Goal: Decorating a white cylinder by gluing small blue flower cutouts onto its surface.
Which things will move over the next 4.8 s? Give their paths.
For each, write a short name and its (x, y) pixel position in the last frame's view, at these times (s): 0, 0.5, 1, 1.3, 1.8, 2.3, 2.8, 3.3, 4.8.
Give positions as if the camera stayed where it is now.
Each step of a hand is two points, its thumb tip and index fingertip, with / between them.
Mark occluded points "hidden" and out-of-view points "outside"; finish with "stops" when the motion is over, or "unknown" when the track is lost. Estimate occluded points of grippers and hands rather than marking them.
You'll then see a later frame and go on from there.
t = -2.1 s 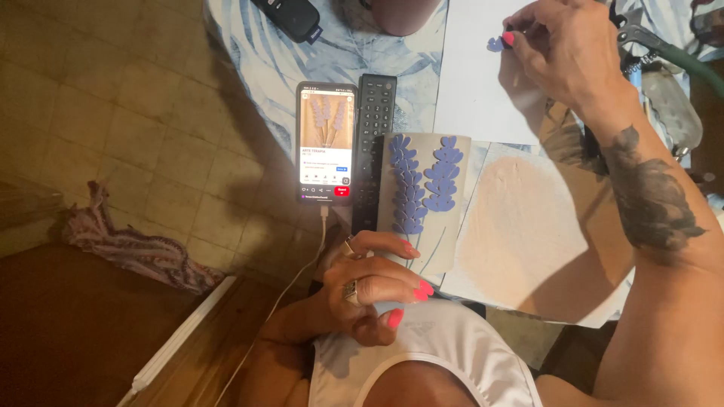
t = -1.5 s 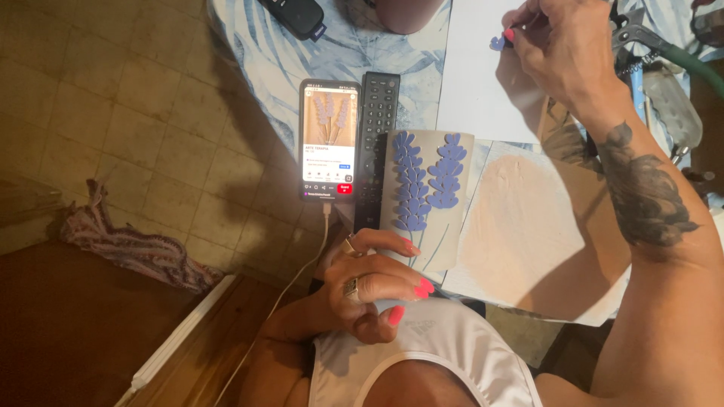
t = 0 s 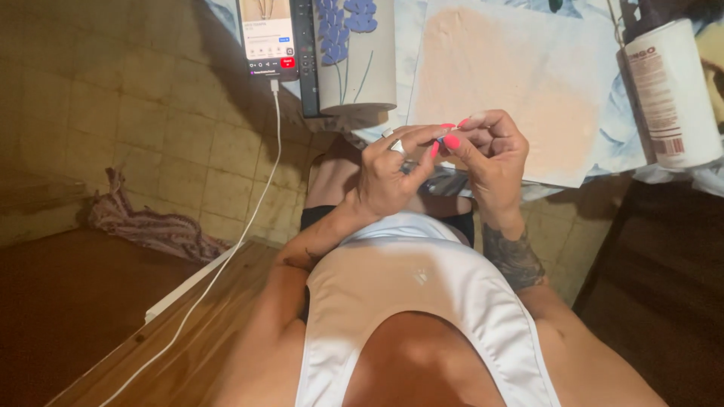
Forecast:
white glue bottle with dark nozzle: (672, 90) (672, 90) (672, 90) (672, 90) (672, 90) (672, 90) (672, 90) (672, 90) (682, 54)
small blue flower cutout: (441, 140) (443, 148) (447, 162) (445, 162) (441, 163) hidden hidden hidden hidden
left hand: (432, 147)/(443, 130) (434, 153)/(443, 140) (439, 170)/(446, 158) (439, 170)/(443, 159) (435, 169)/(440, 158) (425, 175)/(433, 166) (431, 182)/(443, 166) (453, 181)/(461, 153) (514, 152)/(526, 136)
right hand: (449, 137)/(467, 126) (448, 142)/(425, 151) (452, 151)/(439, 169) (452, 153)/(438, 171) (445, 158)/(437, 174) (445, 134)/(459, 136) (426, 88)/(444, 98) (502, 145)/(502, 151) (624, 94)/(692, 49)

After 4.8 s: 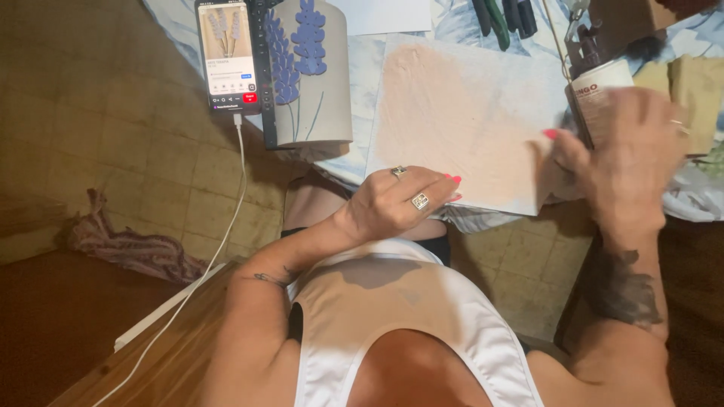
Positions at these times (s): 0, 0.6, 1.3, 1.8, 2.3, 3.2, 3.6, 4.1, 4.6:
white glue bottle with dark nozzle: (605, 99) (646, 154) (621, 186) (647, 188) (651, 182) (656, 179) (667, 172) (631, 94) (624, 123)
small blue flower cutout: hidden hidden hidden hidden (460, 196) hidden hidden hidden (428, 166)
left hand: (448, 194)/(454, 181) (458, 181)/(445, 176) (465, 186)/(448, 182) (467, 185)/(442, 192) (457, 186)/(442, 194) (455, 184)/(442, 191) (453, 183)/(441, 193) (438, 197)/(458, 197) (423, 169)/(446, 169)
right hand: (561, 133)/(615, 95) (702, 174)/(708, 122) (579, 181)/(655, 172) (615, 208)/(623, 201) (630, 197)/(617, 208) (624, 202)/(653, 178) (642, 192)/(631, 191) (589, 127)/(645, 80) (432, 172)/(436, 158)

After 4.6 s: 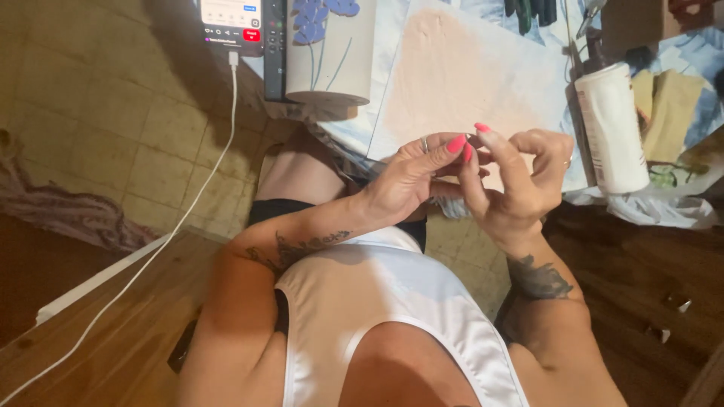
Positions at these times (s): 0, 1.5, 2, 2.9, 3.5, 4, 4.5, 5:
small blue flower cutout: (468, 138) (407, 12) outside outside outside outside outside hidden
left hand: (460, 141)/(480, 145) (370, 110)/(421, 93) (325, 80)/(362, 72) outside outside outside outside (272, 48)/(262, 19)
right hand: (471, 145)/(484, 129) (416, 28)/outside outside outside outside outside outside (373, 64)/(393, 30)

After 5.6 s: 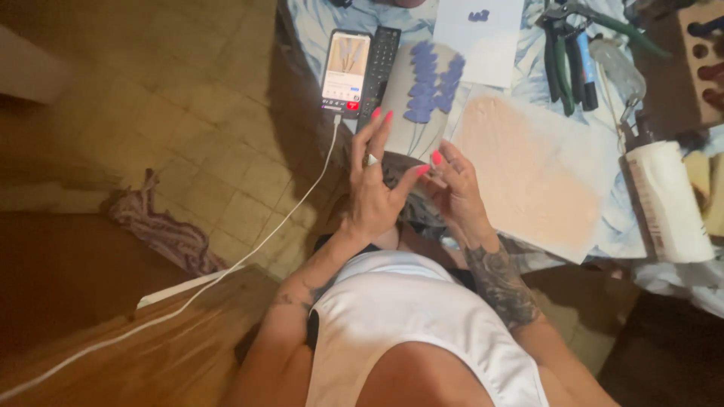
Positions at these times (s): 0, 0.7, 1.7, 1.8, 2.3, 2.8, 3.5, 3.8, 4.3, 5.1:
white cylinder with blue flower design: (422, 102) (405, 177) (391, 157) (392, 156) (410, 123) (407, 84) (411, 94) (416, 96) (412, 95) (413, 107)
left hand: (426, 166)/(390, 115) (406, 226)/(358, 179) (397, 212)/(350, 165) (396, 211)/(349, 165) (411, 183)/(370, 137) (415, 142)/(373, 105) (414, 147)/(375, 112) (419, 149)/(380, 110) (409, 143)/(376, 102) (385, 123)/(367, 95)
right hand: (434, 160)/(431, 138) (411, 213)/(421, 170) (401, 204)/(414, 165) (401, 204)/(414, 165) (414, 174)/(425, 143) (410, 129)/(415, 107) (416, 137)/(422, 109) (421, 132)/(426, 105) (437, 130)/(445, 105) (478, 16)/(484, 4)

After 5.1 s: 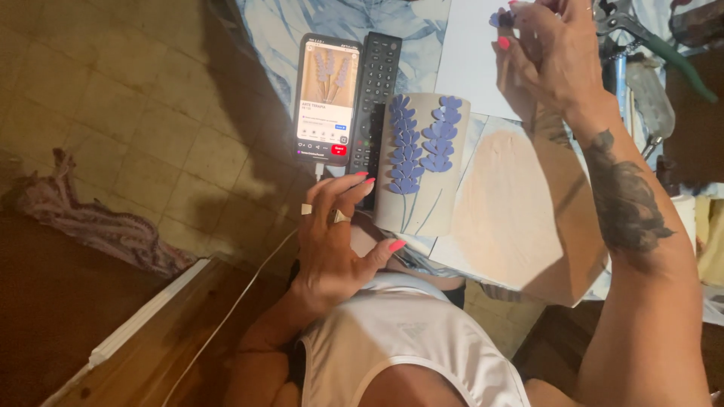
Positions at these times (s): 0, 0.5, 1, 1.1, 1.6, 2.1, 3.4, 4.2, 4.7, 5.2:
small blue flower cutout: (506, 19) (505, 19) (498, 133) (497, 155) (491, 267) (501, 288) (499, 297) hidden hidden (504, 302)
left hand: (399, 240)/(368, 184) (379, 234)/(364, 179) (366, 248)/(359, 191) (364, 264)/(360, 211) (495, 315)/(497, 286) (501, 297)/(509, 278) (498, 301)/(504, 290) (468, 302)/(482, 292) (486, 317)/(500, 296) (499, 311)/(513, 291)
right hand: (507, 35)/(516, 17) (505, 31)/(503, 12) (536, 30)/(538, 23) (544, 34)/(553, 39) (494, 265)/(498, 252) (503, 278)/(525, 275) (500, 289)/(489, 301) (472, 196)/(490, 209) (547, 288)/(549, 285) (507, 298)/(490, 304)

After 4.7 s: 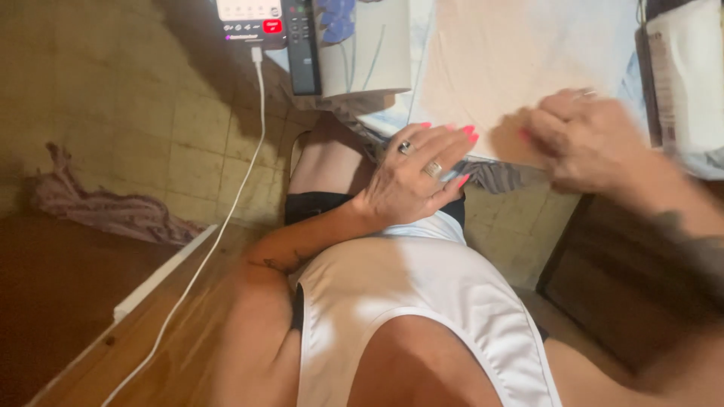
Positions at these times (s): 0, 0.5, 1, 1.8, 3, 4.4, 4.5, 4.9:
small blue flower cutout: hidden (478, 146) (469, 137) hidden (492, 142) (507, 130) (507, 131) (501, 138)
left hand: (466, 174)/(476, 141) (477, 159)/(489, 130) (478, 146)/(494, 96) (456, 158)/(463, 142) (503, 154)/(514, 133) (502, 145)/(515, 114) (502, 148)/(515, 117) (500, 149)/(516, 123)
right hand: (537, 135)/(540, 134) (481, 138)/(467, 157) (478, 132)/(471, 149) (482, 134)/(473, 141) (499, 143)/(483, 151) (529, 129)/(497, 141) (528, 130)/(497, 142) (507, 134)/(490, 152)

